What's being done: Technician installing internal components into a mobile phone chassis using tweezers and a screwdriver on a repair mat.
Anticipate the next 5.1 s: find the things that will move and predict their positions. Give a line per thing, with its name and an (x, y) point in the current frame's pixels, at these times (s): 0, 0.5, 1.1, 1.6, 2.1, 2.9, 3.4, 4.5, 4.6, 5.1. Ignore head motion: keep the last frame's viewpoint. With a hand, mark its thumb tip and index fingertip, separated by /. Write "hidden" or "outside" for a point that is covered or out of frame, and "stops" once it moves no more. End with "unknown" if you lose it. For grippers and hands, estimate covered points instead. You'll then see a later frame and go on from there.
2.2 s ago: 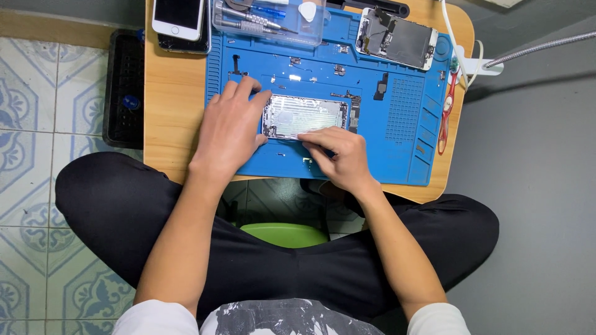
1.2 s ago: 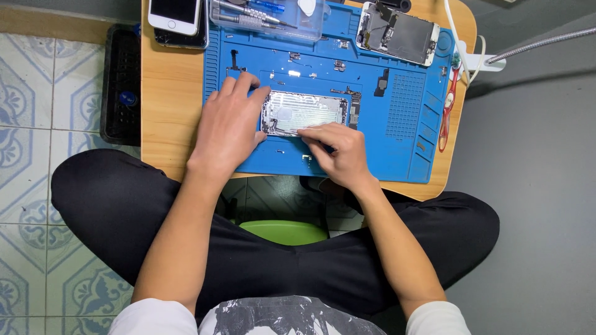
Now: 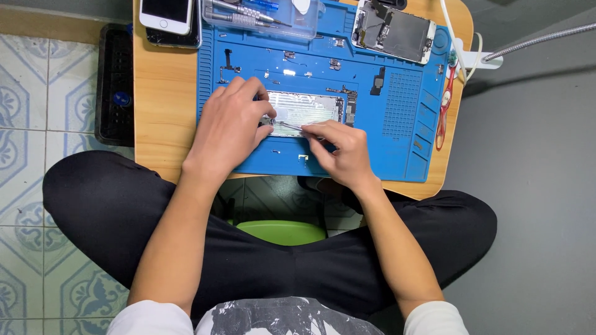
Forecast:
metal tweezers: (300, 128) (303, 127) (318, 121) (318, 121) (327, 115) (329, 115) (316, 138) (297, 145) (296, 145) (304, 138)
small black flex cable: (268, 121) (273, 118) (278, 113) (278, 112) (262, 107) (222, 78) (225, 74) stops
left hand: (266, 129)/(268, 118) (269, 122)/(268, 122) (274, 118)/(269, 118) (270, 115)/(266, 117) (265, 101)/(264, 105) (227, 77)/(224, 77) (271, 133)/(275, 113) (260, 137)/(271, 114) stops
right hand: (310, 133)/(302, 130) (314, 133)/(306, 128) (324, 124)/(318, 118) (325, 124)/(319, 118) (334, 118)/(330, 114) (336, 120)/(333, 112) (320, 136)/(314, 135) (305, 146)/(300, 152) (305, 147)/(300, 153) (309, 143)/(304, 143)

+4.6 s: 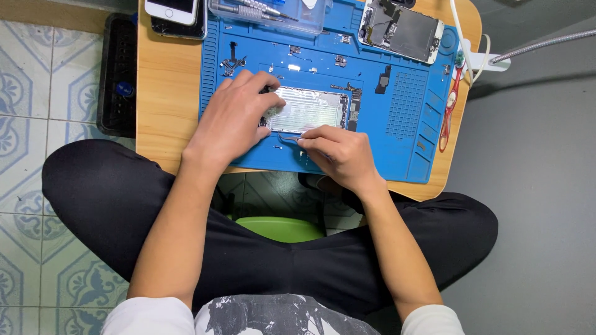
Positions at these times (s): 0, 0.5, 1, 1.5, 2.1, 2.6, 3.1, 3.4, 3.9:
right hand: (308, 143)/(302, 148) (312, 139)/(307, 138) (311, 137)/(307, 133) stops

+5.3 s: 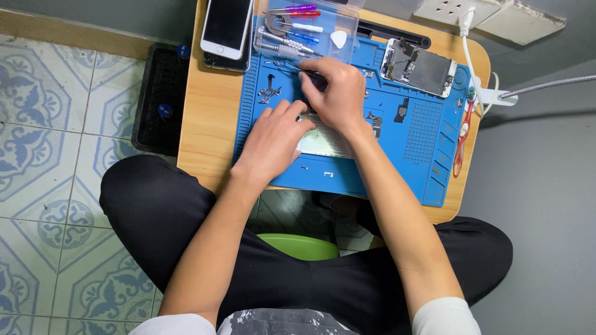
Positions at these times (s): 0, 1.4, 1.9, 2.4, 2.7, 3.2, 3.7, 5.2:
metal tweezers: (302, 69) (433, 138) (432, 138) (432, 142) stops
blue screwdriver: (301, 37) (301, 37) (301, 37) (301, 37) (301, 37) (309, 37) (360, 96) (363, 109)
left hand: (294, 147)/(311, 126) (301, 152)/(312, 121) (301, 150)/(313, 128) (309, 152)/(316, 128) (312, 154)/(315, 130) (313, 155)/(318, 125) (326, 157)/(329, 126) (335, 118)/(338, 113)
right hand: (304, 73)/(299, 68) (430, 144)/(436, 136) (427, 144)/(435, 136) (400, 89)/(400, 84) (320, 42)/(318, 42) (318, 39)/(324, 39) (357, 91)/(352, 93) (372, 104)/(359, 110)

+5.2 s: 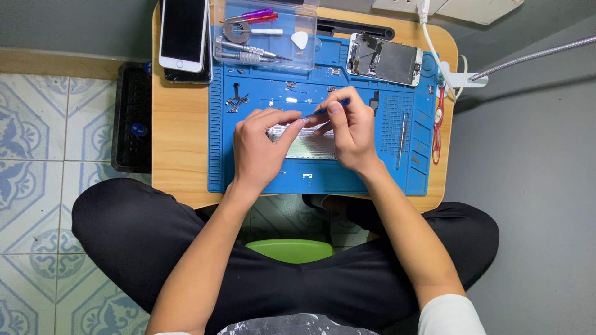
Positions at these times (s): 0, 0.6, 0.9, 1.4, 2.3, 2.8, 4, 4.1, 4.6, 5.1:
blue screwdriver: (327, 109) (374, 115) (394, 122) (395, 121) (371, 118) (320, 115) (314, 114) (314, 114) (309, 114) (303, 113)
left hand: (301, 120)/(303, 115) (282, 101)/(282, 106) (224, 2)/(220, 10) (233, 21)/(224, 22) (239, 24)/(235, 26) (285, 155)/(284, 131) stops
right hand: (333, 103)/(322, 111) (389, 108)/(373, 112) (409, 116)/(397, 119) (410, 114)/(398, 116) (373, 113)/(365, 117) (318, 112)/(317, 117) (308, 111)/(308, 114) (308, 110)/(308, 114) (303, 112)/(300, 104) (305, 111)/(298, 107)

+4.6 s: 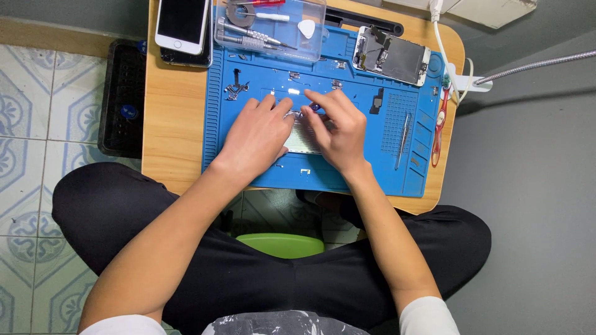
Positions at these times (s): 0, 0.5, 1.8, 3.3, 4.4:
blue screwdriver: (312, 108) (306, 107) (310, 104) (311, 107) (327, 97)
left hand: (283, 148)/(288, 121) (283, 149)/(286, 121) (282, 150)/(292, 119) (282, 150)/(293, 119) (325, 135)/(313, 102)
right hand: (307, 105)/(304, 96) (308, 105)/(302, 100) (317, 102)/(310, 89) (317, 106)/(314, 90) (334, 97)/(333, 82)

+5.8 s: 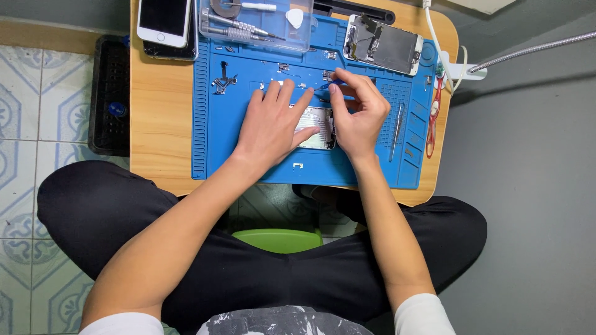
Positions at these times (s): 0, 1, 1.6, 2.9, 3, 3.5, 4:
left hand: (318, 127)/(310, 92) (322, 134)/(311, 96) (329, 140)/(310, 95) (325, 130)/(304, 86) (324, 130)/(307, 89) (327, 131)/(312, 89) (331, 136)/(312, 88)

